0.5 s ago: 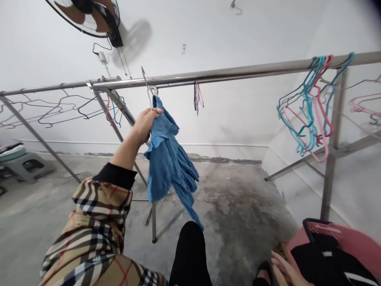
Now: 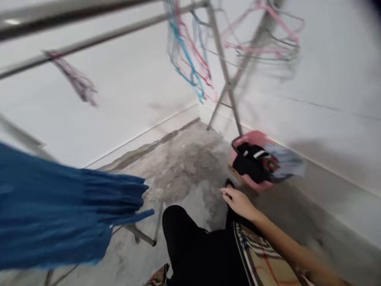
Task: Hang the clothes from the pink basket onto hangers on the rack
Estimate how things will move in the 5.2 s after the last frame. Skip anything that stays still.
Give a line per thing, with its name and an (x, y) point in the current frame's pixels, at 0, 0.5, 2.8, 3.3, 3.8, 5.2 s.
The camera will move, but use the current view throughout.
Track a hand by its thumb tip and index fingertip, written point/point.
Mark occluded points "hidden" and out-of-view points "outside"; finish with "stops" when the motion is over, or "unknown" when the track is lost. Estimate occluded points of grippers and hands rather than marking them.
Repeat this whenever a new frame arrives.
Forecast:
black top with white lace collar: (250, 162) (250, 162) (293, 226) (215, 223) (209, 226) (206, 223)
teal blue hanger: hidden hidden hidden hidden (188, 49) (202, 182)
right hand: (225, 197)/(220, 193) (253, 174)/(252, 170) outside/(374, 202) (266, 146)/(258, 140) (193, 54)/(196, 59) (212, 195)/(212, 197)

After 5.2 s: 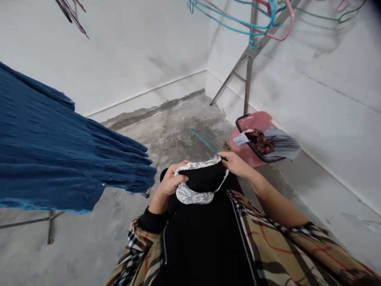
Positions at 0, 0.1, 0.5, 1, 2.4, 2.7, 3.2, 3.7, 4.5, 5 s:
black top with white lace collar: (201, 181) (205, 176) (210, 164) (213, 171) (204, 168) (209, 169) (200, 164) (203, 168) (205, 165) (211, 172)
teal blue hanger: (205, 145) (229, 151) (296, 162) (250, 146) (227, 165) (232, 156) (228, 142) (203, 149) (205, 153) (211, 146)
left hand: (187, 178)/(192, 176) (190, 173)/(194, 173) (184, 160)/(184, 149) (195, 162)/(193, 163) (206, 163)/(206, 166) (205, 160)/(210, 152) (196, 153)/(199, 144) (179, 157)/(180, 150) (182, 161)/(183, 156) (173, 154)/(173, 148)
right hand: (215, 157)/(213, 160) (224, 153)/(219, 156) (232, 148)/(225, 147) (234, 156)/(235, 151) (218, 161)/(217, 171) (222, 153)/(218, 161) (214, 161)/(216, 162) (238, 148)/(234, 148) (245, 154)/(241, 151) (248, 153)/(251, 160)

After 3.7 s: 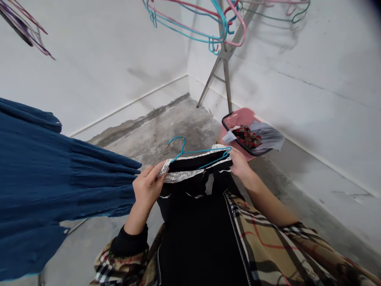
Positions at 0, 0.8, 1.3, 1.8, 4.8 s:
black top with white lace collar: (195, 173) (196, 171) (201, 177) (169, 146) (22, 139)
teal blue hanger: (189, 156) (191, 160) (195, 153) (105, 52) hidden
left hand: (165, 169)/(165, 162) (169, 172)/(171, 166) (158, 166)/(158, 161) (169, 191)/(163, 182) (206, 160)/(208, 162)
right hand: (224, 149)/(221, 149) (229, 156)/(226, 152) (230, 155)/(236, 161) (175, 53)/(183, 48) (243, 125)/(236, 131)

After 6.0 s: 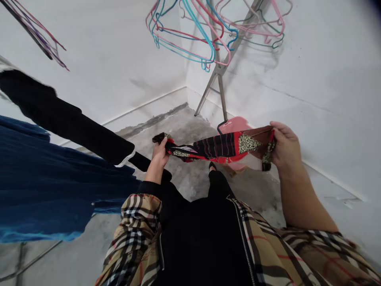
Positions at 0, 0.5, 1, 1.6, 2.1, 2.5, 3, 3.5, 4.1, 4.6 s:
red patterned top: (220, 147) (225, 142) (221, 138) (193, 144) (190, 147) (191, 139) (190, 148) (184, 151) (192, 153) (165, 170)
light turquoise hanger: (189, 36) (189, 36) (189, 36) (189, 36) (189, 36) (189, 36) (189, 36) (189, 36) (189, 36) (180, 18)
right hand: (269, 132)/(268, 128) (256, 93)/(263, 86) (228, 99)/(232, 91) (218, 121)/(219, 116) (197, 153)/(199, 151) unknown

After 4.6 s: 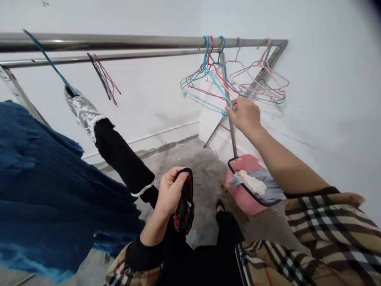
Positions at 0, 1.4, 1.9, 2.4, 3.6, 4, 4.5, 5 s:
red patterned top: (185, 205) (179, 218) (184, 211) (178, 202) (206, 198) (196, 201) (199, 202) (203, 198)
light turquoise hanger: (210, 87) (204, 86) (195, 74) (226, 198) (233, 180) (235, 168) (207, 168) (208, 175)
left hand: (187, 171)/(188, 175) (178, 175)/(179, 177) (179, 173)/(179, 174) (176, 164)/(174, 167) (196, 175)/(202, 170) (199, 172)/(204, 168) (175, 177)/(177, 172) (173, 184)/(174, 180)
right hand: (229, 108)/(231, 104) (234, 103)/(232, 101) (216, 90)/(216, 97) (233, 196)/(229, 198) (239, 171)/(235, 163) (199, 211)/(198, 196) (233, 197)/(231, 196) (241, 188)/(240, 189)

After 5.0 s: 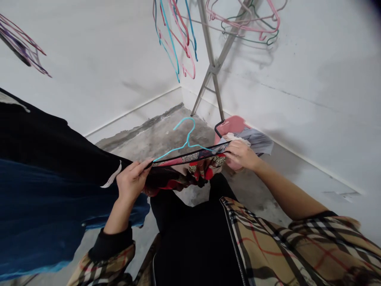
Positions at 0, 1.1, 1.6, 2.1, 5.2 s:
red patterned top: (186, 171) (182, 167) (188, 168) (191, 171) (139, 122)
light turquoise hanger: (188, 148) (172, 144) (177, 147) (182, 147) (103, 43)
left hand: (150, 165)/(152, 160) (143, 165)/(143, 161) (145, 166)/(146, 161) (150, 166)/(151, 161) (170, 201)/(168, 196)
right hand: (224, 153)/(223, 154) (226, 137)/(223, 126) (221, 137)/(230, 145) (224, 133)/(229, 141) unknown

